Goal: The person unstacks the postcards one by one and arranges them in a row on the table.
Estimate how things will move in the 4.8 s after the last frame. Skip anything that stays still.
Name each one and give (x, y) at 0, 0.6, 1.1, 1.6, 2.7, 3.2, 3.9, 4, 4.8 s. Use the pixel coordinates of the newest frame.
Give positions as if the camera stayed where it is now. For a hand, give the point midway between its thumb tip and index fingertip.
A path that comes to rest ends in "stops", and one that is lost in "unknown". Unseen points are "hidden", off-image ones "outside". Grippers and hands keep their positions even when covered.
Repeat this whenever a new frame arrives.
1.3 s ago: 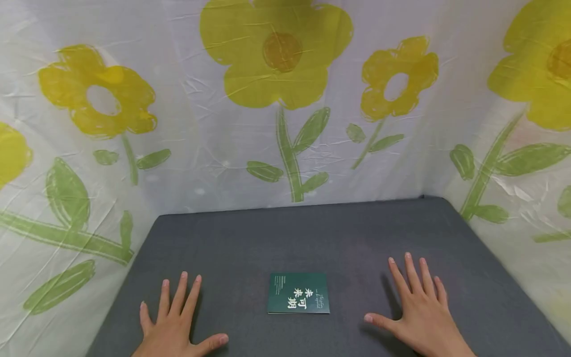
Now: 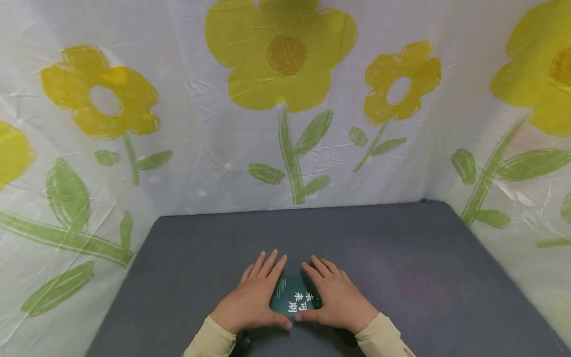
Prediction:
green postcard with large white calligraphy: (297, 297) (297, 297) (297, 301) (297, 303) (265, 290) (202, 272) (183, 267) stops
left hand: (285, 286) (285, 292) (286, 300) (286, 302) (255, 285) (196, 267) (179, 264) (178, 265) (219, 271)
right hand: (294, 287) (299, 294) (299, 302) (298, 305) (271, 288) (214, 271) (197, 267) (195, 268) (249, 271)

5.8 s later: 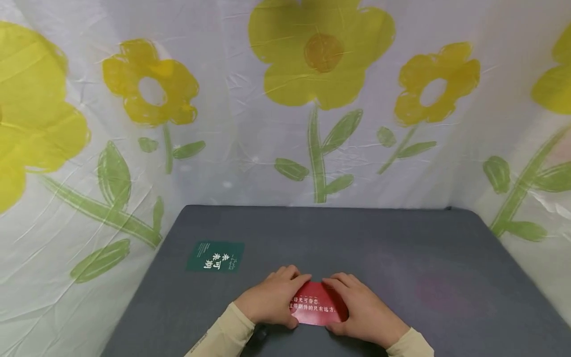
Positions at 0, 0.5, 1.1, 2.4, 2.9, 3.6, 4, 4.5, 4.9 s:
red postcard: (316, 302) (316, 303) (291, 285) (259, 257) (256, 257) (272, 249) stops
left hand: (300, 301) (300, 297) (280, 277) (251, 255) (250, 254) (284, 277) (302, 302) stops
right hand: (319, 302) (318, 301) (300, 284) (271, 259) (271, 259) (300, 277) (315, 300) (316, 303) (317, 305)

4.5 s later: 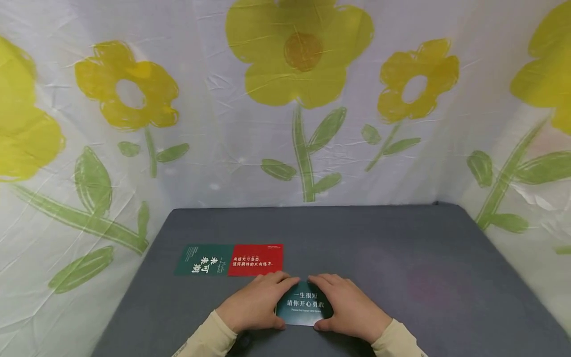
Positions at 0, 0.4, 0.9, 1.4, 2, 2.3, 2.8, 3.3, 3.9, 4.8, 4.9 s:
green postcard with two lines of text: (305, 303) (305, 305) (306, 305) (305, 305) (309, 294) (310, 274) (309, 260) stops
left hand: (290, 304) (289, 306) (289, 306) (290, 304) (292, 293) (294, 272) (293, 258) (292, 256) (291, 257) (289, 302) (288, 303)
right hand: (305, 302) (306, 304) (309, 306) (310, 306) (313, 295) (315, 274) (312, 259) (311, 258) (312, 257) (308, 305) (308, 306)

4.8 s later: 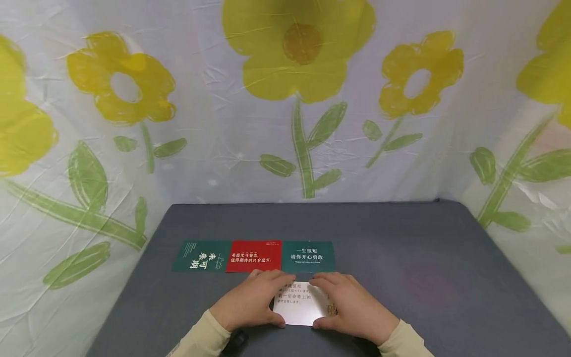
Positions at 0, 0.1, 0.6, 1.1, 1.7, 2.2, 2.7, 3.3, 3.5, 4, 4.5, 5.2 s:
pale pink postcard: (304, 302) (304, 302) (306, 302) (306, 303) (306, 303) (306, 303) (306, 302) (306, 302) (309, 301) (321, 293) (359, 267) (362, 257)
left hand: (287, 300) (286, 300) (286, 300) (286, 301) (286, 301) (286, 301) (285, 301) (286, 300) (290, 299) (300, 292) (336, 263) (342, 254)

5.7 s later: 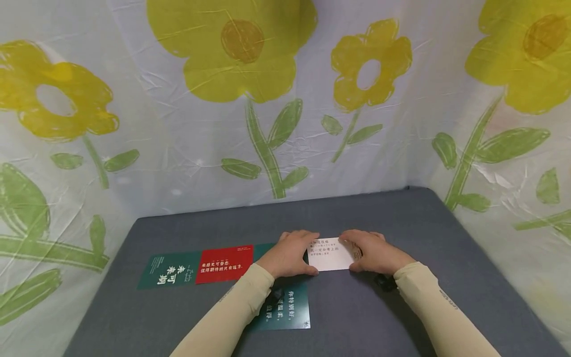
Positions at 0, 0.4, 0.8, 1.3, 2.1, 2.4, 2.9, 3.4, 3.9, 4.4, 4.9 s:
green postcard with three lines of text: (281, 307) (281, 307) (281, 307) (270, 307) (272, 306) (272, 307) (273, 307) (273, 307) (273, 306) (275, 306) (303, 297)
left hand: (313, 252) (295, 265) (258, 299) (256, 308) (255, 306) (255, 307) (255, 307) (257, 307) (258, 305) (259, 306) (283, 294)
right hand: (338, 251) (316, 266) (283, 306) (285, 309) (287, 307) (287, 306) (288, 305) (287, 306) (286, 305) (288, 305) (314, 294)

